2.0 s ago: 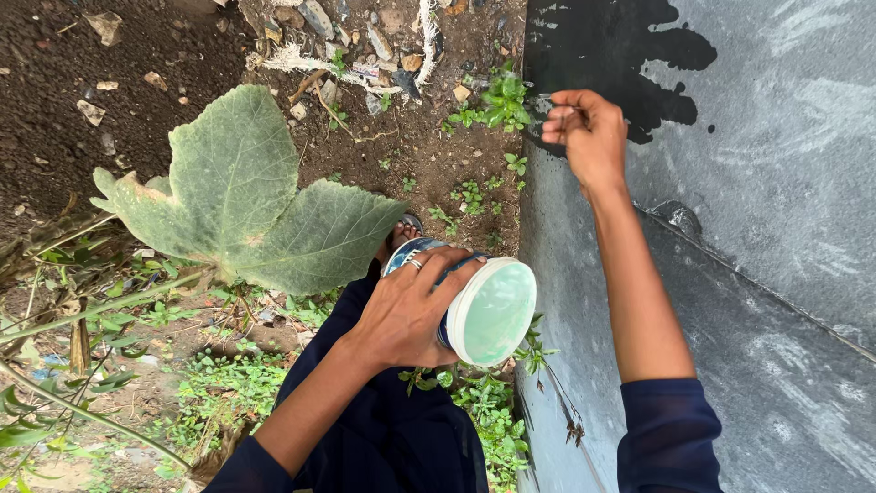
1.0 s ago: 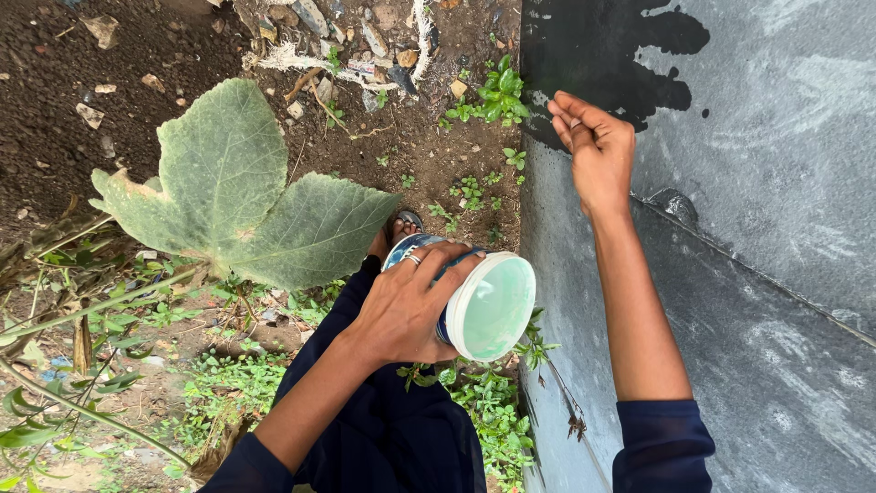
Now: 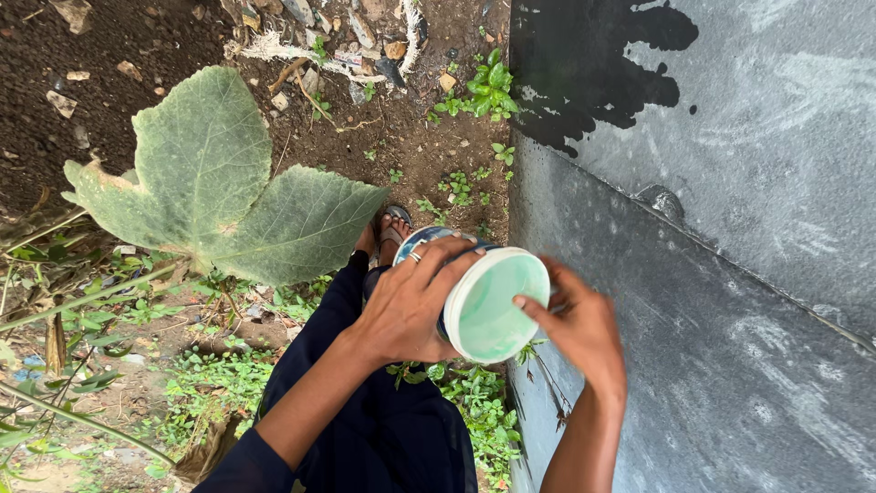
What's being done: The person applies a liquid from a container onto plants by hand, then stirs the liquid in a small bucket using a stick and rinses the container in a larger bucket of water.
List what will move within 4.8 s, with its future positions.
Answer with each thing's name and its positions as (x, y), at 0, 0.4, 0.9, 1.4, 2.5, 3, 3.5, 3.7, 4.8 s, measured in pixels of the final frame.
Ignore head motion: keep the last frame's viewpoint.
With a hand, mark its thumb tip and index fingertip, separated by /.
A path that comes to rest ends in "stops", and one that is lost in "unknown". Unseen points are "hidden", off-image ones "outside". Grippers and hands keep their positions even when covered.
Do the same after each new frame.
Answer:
small plastic tub with pale green inside: (482, 299) (485, 306) (500, 308) (434, 317) (323, 215) (329, 235) (351, 230) (365, 222) (369, 215)
left hand: (473, 344)/(480, 249) (464, 346)/(477, 262) (442, 353)/(443, 288) (407, 357)/(383, 337) (316, 250)/(308, 239) (316, 252)/(301, 240) (335, 242)/(327, 232) (348, 233)/(340, 224) (351, 228)/(340, 213)
right hand: (531, 298)/(546, 259) (525, 313)/(518, 309) (538, 324)/(534, 305) (467, 328)/(466, 313) (256, 333)/(247, 325) (314, 329)/(304, 325) (369, 262)/(361, 255) (368, 244)/(358, 236) (377, 137)/(378, 144)

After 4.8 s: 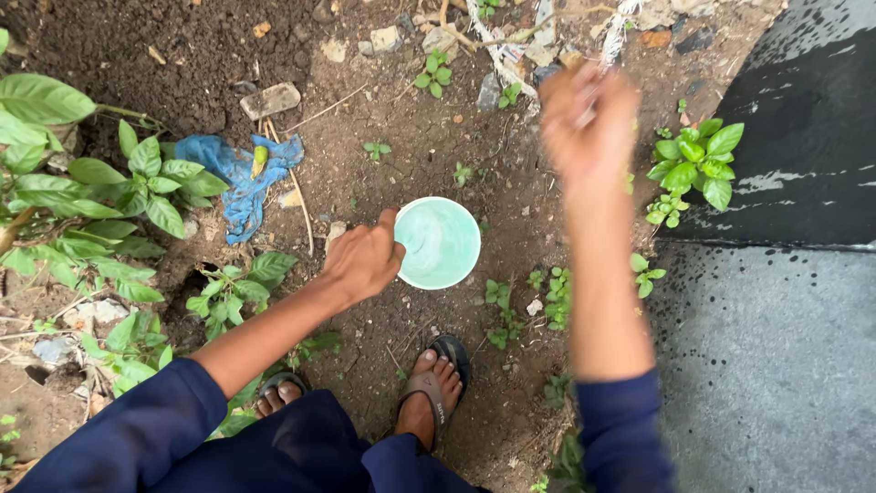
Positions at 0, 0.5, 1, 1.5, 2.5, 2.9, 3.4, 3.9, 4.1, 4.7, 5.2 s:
small plastic tub with pale green inside: (435, 242) (427, 260) (410, 252) (410, 252) (421, 260) (418, 251) (427, 260) (454, 262) (477, 245) (496, 241) (511, 233)
left hand: (390, 247)/(385, 215) (386, 262)/(382, 229) (376, 254)/(366, 224) (378, 257)/(380, 215) (379, 260)/(382, 225) (381, 255)/(377, 219) (393, 267)/(394, 227) (419, 261)/(423, 227) (443, 243)/(447, 208) (460, 235)/(449, 216) (485, 227)/(477, 205)

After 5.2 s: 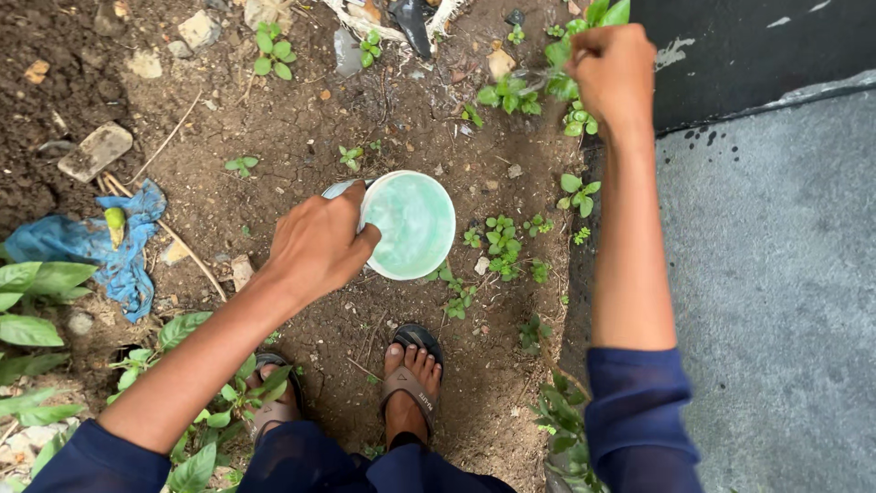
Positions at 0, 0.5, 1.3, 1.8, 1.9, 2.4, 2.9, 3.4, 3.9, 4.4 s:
small plastic tub with pale green inside: (402, 223) (423, 210) (428, 189) (417, 184) (418, 178) (421, 170) (429, 201) (427, 184) stops
left hand: (368, 229)/(354, 205) (382, 215)/(378, 176) (390, 195)/(383, 155) (387, 189)/(375, 144) (387, 185)/(375, 140) (381, 180)/(375, 141) (395, 203)/(395, 154) (392, 192)/(384, 147) (400, 200)/(392, 151) (397, 194)/(387, 146)
right hand: (582, 54)/(570, 39) (449, 206)/(438, 200) (612, 28)/(611, 32) unknown

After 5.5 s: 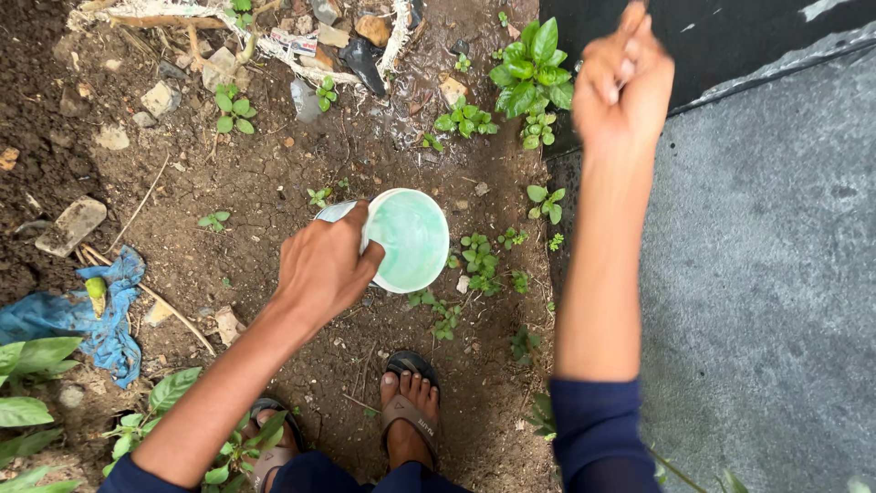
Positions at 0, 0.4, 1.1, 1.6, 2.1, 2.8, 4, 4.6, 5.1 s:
small plastic tub with pale green inside: (401, 238) (389, 242) (397, 245) (421, 253) (419, 247) (411, 240) (397, 249) (394, 279) (364, 283)
left hand: (366, 244)/(361, 197) (361, 252)/(353, 205) (365, 252)/(359, 212) (391, 261)/(393, 213) (387, 253)/(382, 208) (380, 248)/(375, 203) (364, 257)/(360, 214) (360, 287)/(356, 249) (337, 292)/(329, 248)
right hand: (622, 33)/(627, 37) (630, 29)/(611, 42) (579, 133)/(568, 136) (414, 231)/(406, 229) (665, 27)/(653, 52) (622, 74)/(615, 64) (631, 65)/(629, 68) unknown

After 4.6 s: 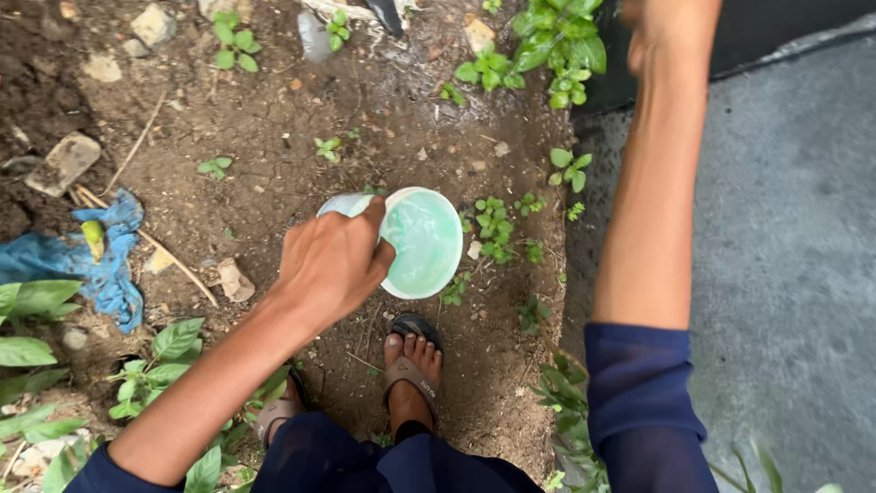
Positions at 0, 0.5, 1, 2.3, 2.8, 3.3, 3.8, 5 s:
small plastic tub with pale green inside: (409, 241) (378, 243) (364, 290) (368, 264) (374, 259) (374, 254) (379, 261) (375, 269)
small dark green weed sprig: hidden (501, 251) (501, 251) (501, 251) (497, 246) (503, 249) (516, 275) (447, 180)
left hand: (374, 247)/(370, 206) (349, 252)/(341, 203) (333, 302)/(332, 258) (338, 279)/(333, 223) (343, 274)/(338, 220) (342, 269)/(338, 213) (348, 272)/(344, 216) (345, 281)/(340, 224)

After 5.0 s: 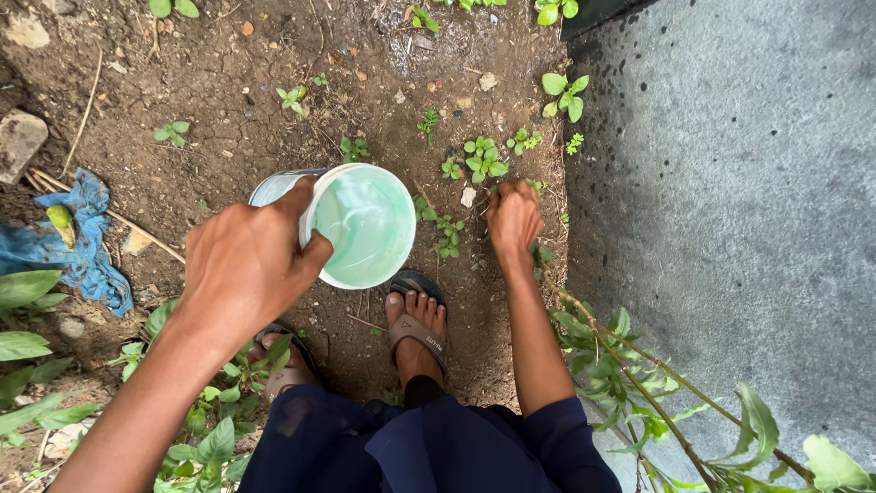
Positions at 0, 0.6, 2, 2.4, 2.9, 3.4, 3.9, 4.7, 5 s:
small plastic tub with pale green inside: (350, 225) (356, 213) (359, 216) (363, 215) (364, 212) (351, 213) (354, 208) (356, 208) (346, 210)
small bright green weed sprig: (574, 142) (574, 142) (574, 142) (574, 142) (574, 142) (581, 154) (410, 25) outside outside
left hand: (318, 242)/(304, 179) (322, 230)/(310, 167) (319, 233)/(312, 173) (328, 233)/(316, 170) (327, 231)/(317, 166) (306, 224)/(289, 169) (312, 223)/(297, 163) (311, 224)/(302, 159) (298, 226)/(288, 165)
right hand: (509, 198)/(502, 189) (519, 142)/(512, 148) (555, 139)/(551, 134) (531, 65)/(525, 55) (560, 143)/(559, 142) (568, 145)/(565, 143) (477, 126)/(516, 73) (528, 197)/(535, 192) (524, 193)/(532, 186)

